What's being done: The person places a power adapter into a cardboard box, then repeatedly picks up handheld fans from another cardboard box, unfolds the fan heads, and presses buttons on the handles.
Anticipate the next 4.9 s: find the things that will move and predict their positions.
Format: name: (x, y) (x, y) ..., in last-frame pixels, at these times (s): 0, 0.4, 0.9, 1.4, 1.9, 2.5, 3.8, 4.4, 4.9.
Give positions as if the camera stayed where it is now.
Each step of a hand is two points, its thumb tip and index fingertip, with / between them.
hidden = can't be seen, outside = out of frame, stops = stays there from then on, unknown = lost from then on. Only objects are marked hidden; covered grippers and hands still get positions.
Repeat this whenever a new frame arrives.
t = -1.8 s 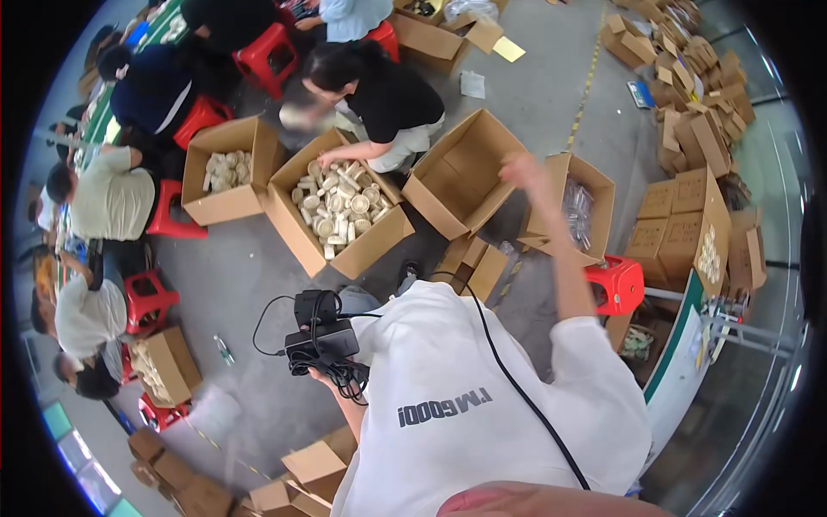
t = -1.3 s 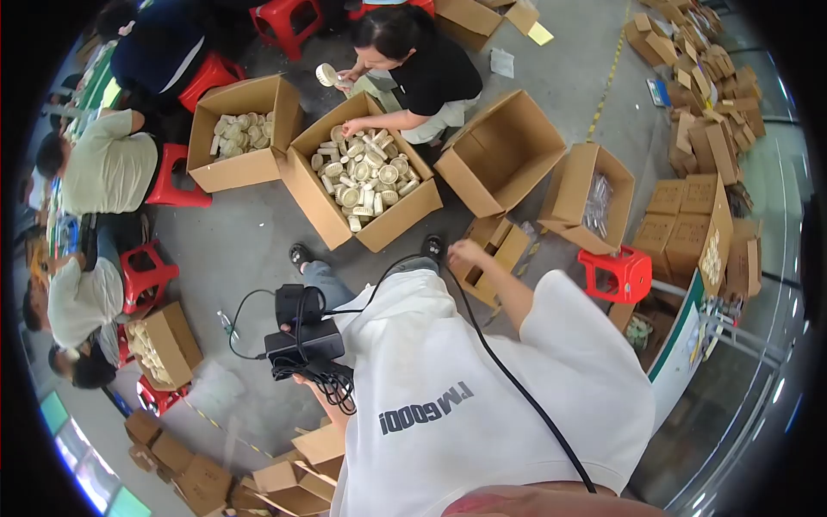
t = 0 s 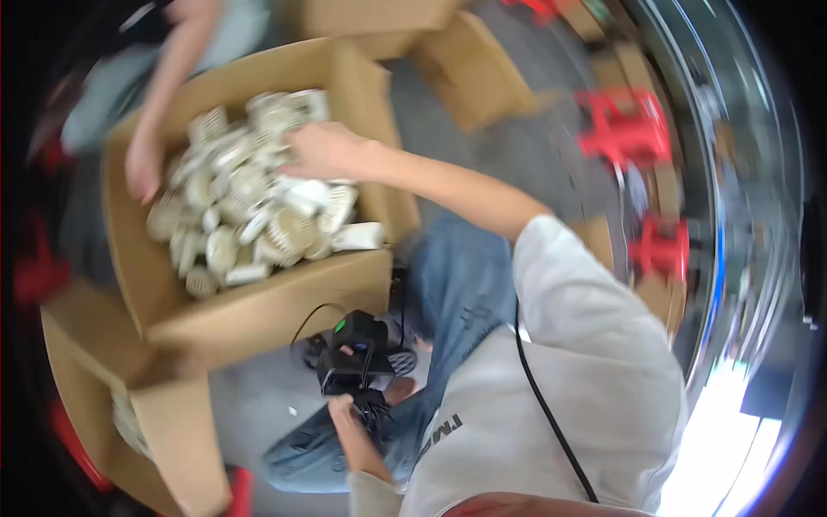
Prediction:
black power adapter with cables: (355, 362) (308, 373) (420, 192) (535, 232) (503, 244) hidden hidden hidden hidden
small open cardboard box: (588, 243) (588, 243) (563, 269) (509, 238) (516, 195) stops
white handheld folding fan: hidden hidden hidden hidden hidden (310, 140) (193, 217) (194, 232) (194, 230)
left hand: (357, 383)/(346, 368) (335, 348)/(333, 331) (415, 243)/(418, 230) (550, 234)/(544, 226) (507, 274)/(500, 261) (492, 207)/(494, 200) (167, 228)/(185, 192) (179, 231)/(189, 202) (171, 229)/(180, 203)
right hand: (292, 176)/(304, 148) (585, 300)/(598, 290) (522, 297)/(525, 281) (466, 313)/(463, 302) (509, 324)/(499, 314) (320, 161)/(323, 148) (208, 221)/(202, 214) (218, 236)/(215, 240) (221, 225)/(210, 237)

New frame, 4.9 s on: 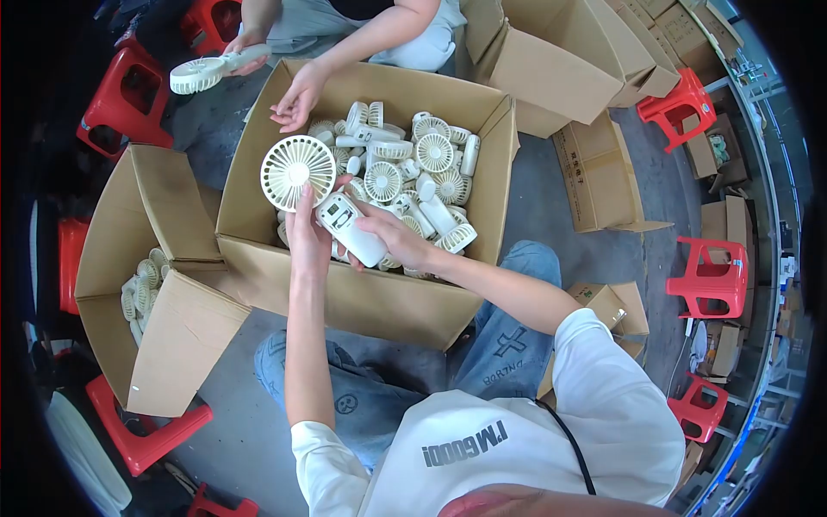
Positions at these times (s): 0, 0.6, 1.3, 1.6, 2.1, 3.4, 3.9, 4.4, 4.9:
white handheld folding fan: (324, 202) (344, 182) (343, 183) (342, 185) (341, 187) (347, 181) (345, 184) (356, 177) (358, 173)
left hand: (303, 186)/(322, 169) (364, 198)/(367, 190) (367, 203)/(371, 194) (367, 206)/(371, 194) (348, 197)/(361, 177) (330, 192)/(303, 161) (335, 216)/(319, 178) (319, 207)/(307, 184) (378, 213)/(377, 200)
right hand: (357, 214)/(336, 218) (361, 199)/(350, 204) (363, 207)/(350, 194) (371, 211)/(353, 190) (368, 211)/(351, 202) (365, 205)/(353, 196) (364, 211)/(353, 198) (378, 205)/(361, 197) (386, 209)/(365, 187)

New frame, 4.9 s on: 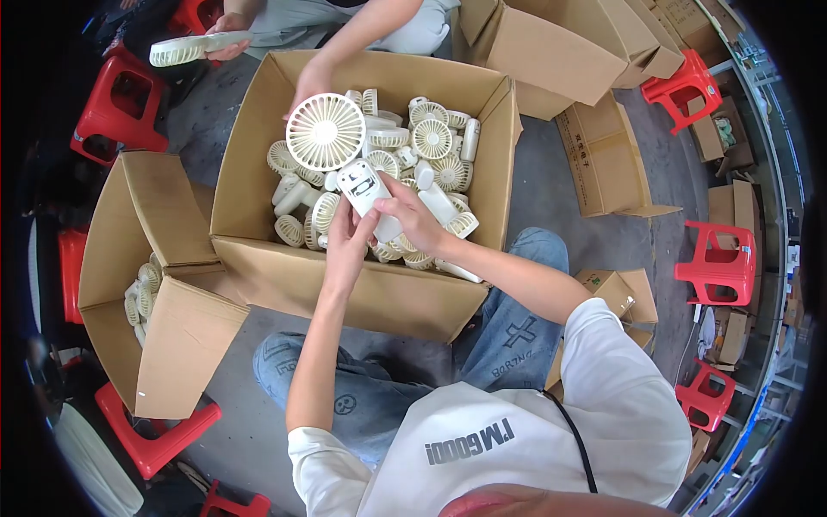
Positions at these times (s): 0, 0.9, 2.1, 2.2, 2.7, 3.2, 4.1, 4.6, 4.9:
white handheld folding fan: (348, 165) (347, 168) (335, 158) (314, 147) (286, 143) (244, 120) (256, 91) stops
white handheld folding fan: hidden hidden hidden hidden (439, 201) (436, 201) (387, 180) (374, 164) (367, 175)
left hand: (371, 206)/(371, 192) (373, 203)/(369, 200) (356, 195)/(355, 185) (329, 179)/(331, 169) (294, 157)/(300, 148) (261, 158)/(275, 144) (358, 160)/(390, 152) (379, 169)/(391, 153) (361, 173)/(377, 155)
right hand: (378, 202)/(357, 180) (374, 191)/(355, 197) (365, 183)/(352, 173) (370, 177)/(360, 163) (434, 183)/(449, 167) (421, 173)/(442, 166) (424, 192)/(408, 164) (398, 188)/(390, 161) (387, 196)/(372, 184)

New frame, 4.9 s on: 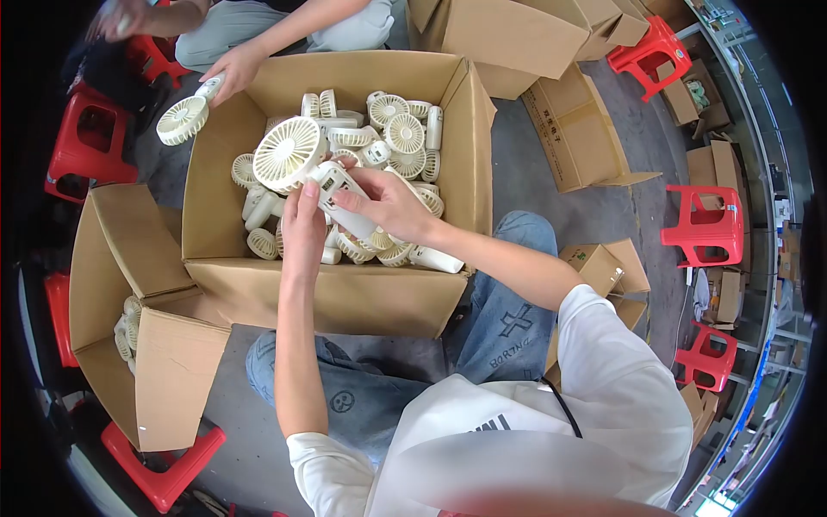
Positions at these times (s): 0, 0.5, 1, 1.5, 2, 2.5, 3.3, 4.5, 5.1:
white handheld folding fan: (319, 177) (331, 179) (329, 187) (332, 182) (332, 180) (331, 175) (294, 171) (270, 166) (244, 173)
white handheld folding fan: hidden (409, 193) (409, 193) (409, 193) (409, 193) (409, 193) (403, 200) (350, 166) (351, 180)
left hand: (311, 177)/(329, 156) (303, 178)/(345, 156) (295, 176)/(336, 151) (313, 183)/(344, 163) (310, 170)/(336, 145) (313, 167)/(329, 143) (290, 171)/(305, 163) (319, 191)/(293, 167) (264, 201)/(258, 167)
right hand: (340, 196)/(327, 186) (345, 201)/(332, 199) (344, 207)/(332, 203) (347, 197)/(331, 190) (360, 183)/(337, 190) (362, 184)/(340, 192) (408, 190)/(419, 178) (386, 153)/(399, 133) (413, 147)/(401, 140)

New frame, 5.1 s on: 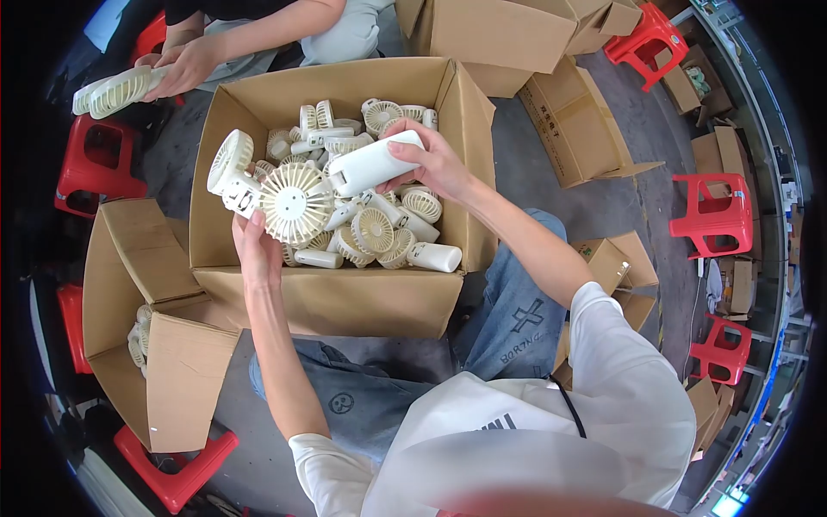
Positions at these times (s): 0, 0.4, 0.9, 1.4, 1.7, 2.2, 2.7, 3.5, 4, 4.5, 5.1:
white handheld folding fan: (239, 184) (244, 183) (231, 194) (242, 186) (249, 179) (258, 174) (274, 173) (277, 180) stops
white handheld folding fan: (336, 185) (335, 200) (364, 148) (367, 145) (381, 127) (378, 123) (371, 130) stops
left hand: (257, 209)/(253, 177) (266, 199)/(256, 173) (235, 197)/(239, 176) (250, 191)/(251, 172) (271, 187)/(264, 170) (277, 183)/(275, 169) (282, 188)/(293, 168) (292, 195)/(303, 178) stops
right hand: (392, 150)/(383, 143) (369, 211)/(354, 172) (376, 148)/(345, 155) (371, 164)/(357, 160) (383, 143)/(373, 140) (386, 141)/(375, 136) (382, 147)/(370, 144) (381, 157)/(363, 142) (380, 162)/(364, 143) stops

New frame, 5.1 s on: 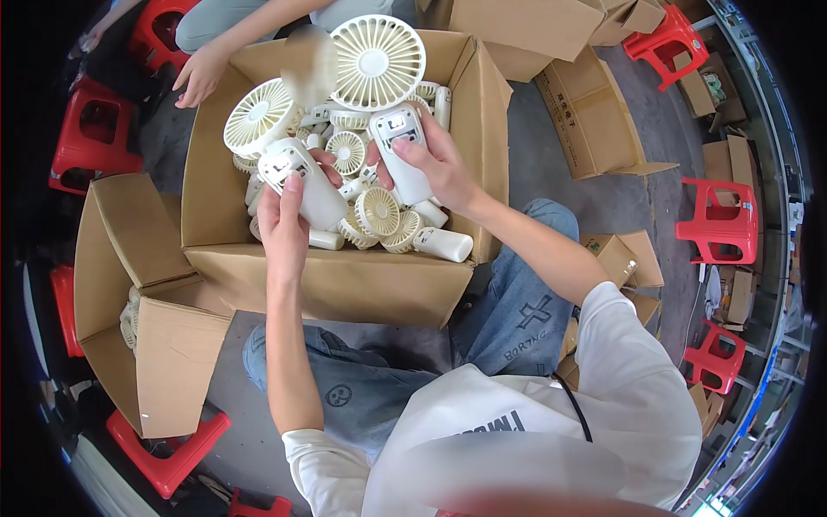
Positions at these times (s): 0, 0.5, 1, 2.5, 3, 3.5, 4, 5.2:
white handheld folding fan: (282, 154) (287, 159) (283, 160) (301, 156) (279, 137) (226, 121) (176, 147) (167, 89)
white handheld folding fan: (388, 109) (389, 110) (395, 108) hidden (399, 100) (403, 105) (306, 46) (306, 46)
left hand: (291, 172)/(309, 151) (298, 177)/(316, 155) (294, 176)/(313, 154) (306, 179)/(325, 157) (284, 152)/(298, 132) (209, 111)/(214, 97) (182, 139)/(182, 129) (351, 199)/(342, 163)

